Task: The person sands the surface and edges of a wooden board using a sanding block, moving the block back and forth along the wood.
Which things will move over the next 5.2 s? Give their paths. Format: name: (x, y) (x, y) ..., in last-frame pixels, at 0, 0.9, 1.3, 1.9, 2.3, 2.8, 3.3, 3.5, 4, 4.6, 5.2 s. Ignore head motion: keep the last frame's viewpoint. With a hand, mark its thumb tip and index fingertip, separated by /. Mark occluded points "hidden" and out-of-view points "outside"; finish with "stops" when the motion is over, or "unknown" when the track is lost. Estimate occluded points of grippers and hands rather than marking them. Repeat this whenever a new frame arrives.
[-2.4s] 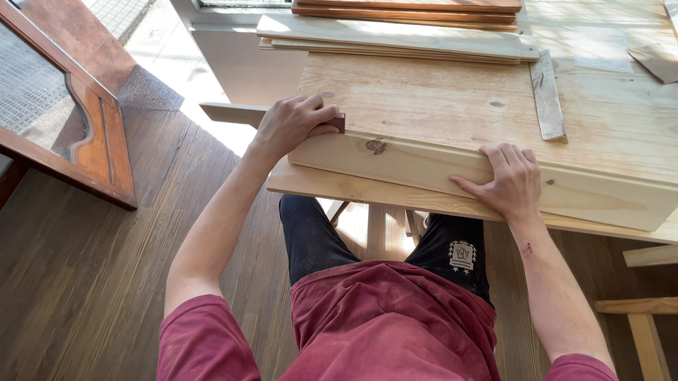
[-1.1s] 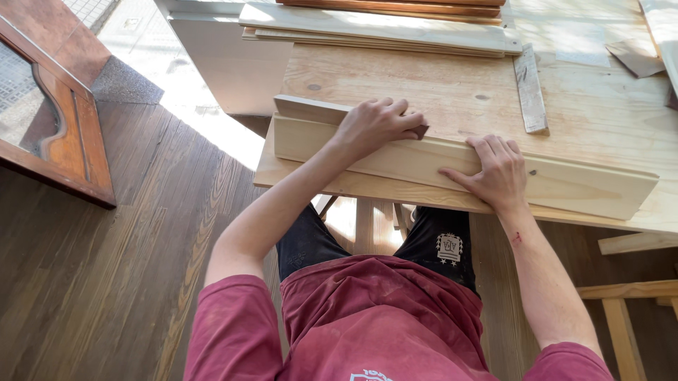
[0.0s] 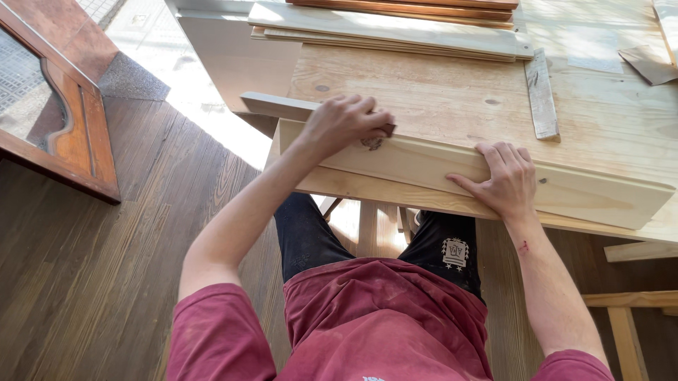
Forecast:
pale pine board with knots: (464, 170) (463, 171) (466, 170) (464, 171) (464, 170) (462, 169) (412, 173) (412, 174) (412, 166) stops
wooden sanding stick with sandpaper tip: (312, 112) (312, 109) (305, 109) (297, 112) (294, 110) (318, 113) (295, 159) (295, 158) (335, 159) (338, 179) (332, 173)
left hand: (383, 134)/(379, 116) (385, 137)/(388, 92) (374, 131)/(384, 92) (365, 134)/(366, 115) (364, 132)/(365, 114) (385, 135)/(389, 118) (364, 146)/(356, 131) (361, 145)/(350, 128) (401, 150)/(398, 137) (406, 170)/(403, 157) (400, 173)/(397, 162)
right hand: (449, 174)/(477, 147) (444, 172)/(474, 149) (445, 173)/(474, 149) (444, 172)/(473, 148) (446, 172)/(473, 147) (446, 172)/(474, 145) (398, 171)/(412, 149) (419, 203)/(426, 157) (416, 192)/(429, 149) (439, 197)/(449, 153) (439, 194)/(450, 152)

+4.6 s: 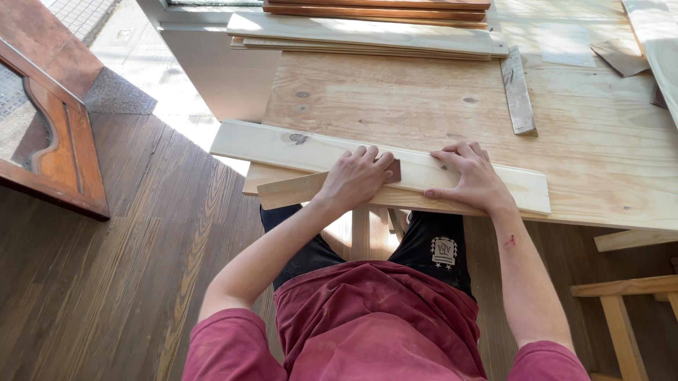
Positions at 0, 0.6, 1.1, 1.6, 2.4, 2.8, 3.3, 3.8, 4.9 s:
pale pine board with knots: (405, 169) (401, 168) (396, 163) (401, 166) (391, 169) (383, 168) (380, 166) (377, 163) (389, 168)
wooden sanding stick with sandpaper tip: (323, 185) (317, 179) (312, 171) (317, 175) (326, 159) (319, 158) (313, 157) (302, 161) (306, 169)
left hand: (390, 173)/(386, 160) (384, 177)/(381, 165) (376, 166)/(377, 159) (384, 171)/(382, 160) (391, 148)/(390, 140) (385, 147)/(387, 135) (378, 139)/(377, 129) (360, 136)/(356, 129) (377, 175)/(369, 153)
right hand: (424, 198)/(431, 154) (424, 195)/(432, 153) (425, 194)/(433, 152) (424, 196)/(432, 155) (423, 195)/(431, 155) (421, 194)/(430, 154) (423, 196)/(430, 155) (439, 162)/(439, 152) (441, 167)/(443, 156)

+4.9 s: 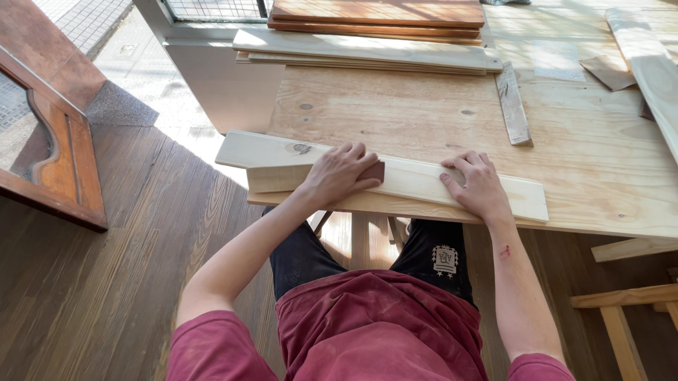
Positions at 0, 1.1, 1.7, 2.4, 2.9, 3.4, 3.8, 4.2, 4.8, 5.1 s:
pale pine board with knots: (390, 177) (368, 177) (384, 169) (375, 171) (371, 166) stops
wooden sanding stick with sandpaper tip: (309, 177) (381, 201) (486, 178) (471, 201) (497, 204) (474, 186) (482, 190) (488, 189) (475, 186) (477, 192)
left hand: (379, 184)/(371, 162) (384, 154)/(381, 131) (397, 182)/(390, 145) (379, 197)/(381, 154) (377, 189)/(376, 149) (382, 189)/(382, 148) stops
right hand: (441, 176)/(443, 165) (377, 167)/(390, 146) (419, 173)/(423, 157) (402, 191)/(407, 180) (433, 167)/(438, 161) (413, 154)/(418, 146) (418, 159)/(425, 153) (423, 160)/(429, 152) (409, 161)/(412, 152) (411, 168)/(413, 158)

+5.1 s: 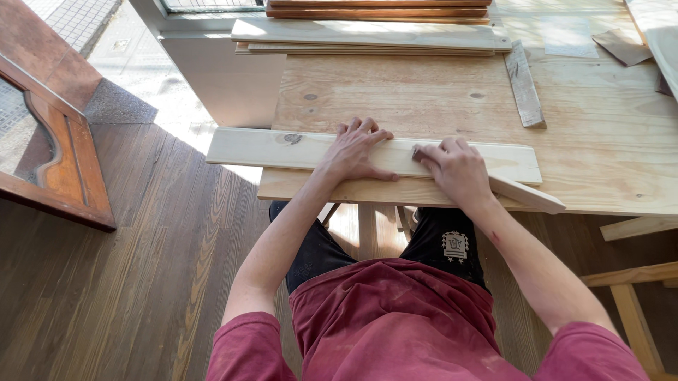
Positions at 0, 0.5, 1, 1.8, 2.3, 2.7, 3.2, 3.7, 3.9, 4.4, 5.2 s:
pale pine board with knots: (377, 156) (376, 157) (346, 158) stops
wooden sanding stick with sandpaper tip: (489, 181) (513, 181) (496, 184) (499, 181) (494, 175) (500, 177) (479, 175) (479, 176) (509, 182) (511, 178) (491, 183)
right hand: (421, 160)/(422, 149) (446, 152)/(450, 143) (425, 162)/(427, 151) (429, 157)/(433, 147) (426, 153)/(429, 144) (430, 155)/(432, 145) (411, 155)/(414, 145) (410, 163)/(410, 153) (435, 164)/(436, 154) (440, 156)/(443, 144) (422, 167)/(423, 155)

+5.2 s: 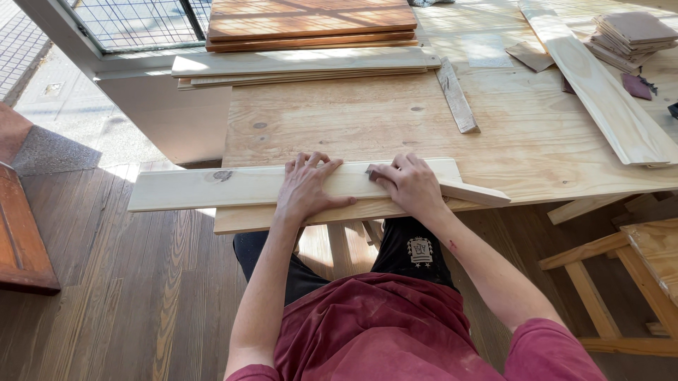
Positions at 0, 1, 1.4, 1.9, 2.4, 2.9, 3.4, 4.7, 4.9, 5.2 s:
pale pine board with knots: (299, 183) (304, 184) (276, 191) (268, 192) stops
wooden sanding stick with sandpaper tip: (441, 186) (472, 178) (470, 183) (440, 181) (421, 196) (438, 187) (440, 201) (444, 194) (459, 193) (461, 192)
right hand: (377, 180)/(376, 168) (405, 170)/(405, 161) (405, 174)/(405, 165) (374, 174)/(377, 163) (355, 190)/(355, 178) (377, 170)/(380, 162) (373, 191)/(375, 179) (380, 186)/(379, 174) (393, 178)/(392, 165) (393, 184)/(391, 172)

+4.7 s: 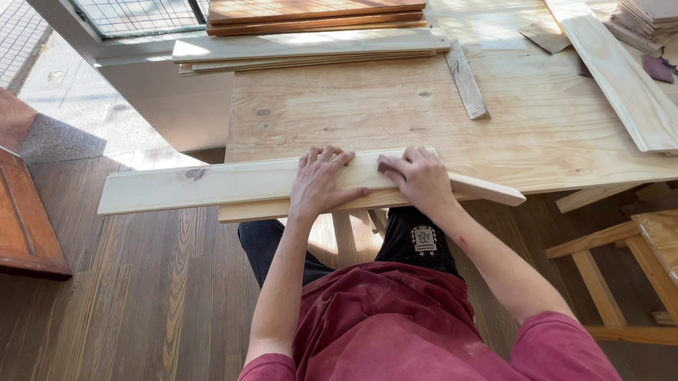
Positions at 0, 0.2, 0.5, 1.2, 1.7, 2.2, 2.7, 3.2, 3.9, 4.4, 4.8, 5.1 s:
pale pine board with knots: (271, 180) (274, 181) (273, 178) (275, 180) (272, 180) (267, 180) (270, 152) (276, 151) (282, 167) (272, 167) (270, 170) (266, 168)
wooden sanding stick with sandpaper tip: (452, 181) (468, 180) (469, 180) (474, 189) (480, 231) (465, 267) (452, 260) (442, 231) (480, 181) (452, 178) (460, 170) (464, 168)
left hand: (369, 194)/(353, 157) (370, 194)/(354, 156) (369, 193)/(353, 155) (369, 193)/(353, 157) (366, 193)/(350, 155) (369, 193)/(351, 155) (366, 135)/(338, 147) (372, 167)/(355, 141) (390, 191)/(363, 149) stops
right hand: (386, 174)/(385, 161) (400, 165)/(399, 152) (400, 171)/(398, 159) (405, 175)/(408, 163) (439, 210)/(442, 207) (476, 230)/(467, 230) (457, 232)/(447, 229) (447, 222)/(440, 217) (411, 159)/(415, 146) (386, 165)/(387, 152) (395, 155)/(396, 144) (398, 149)/(400, 138)

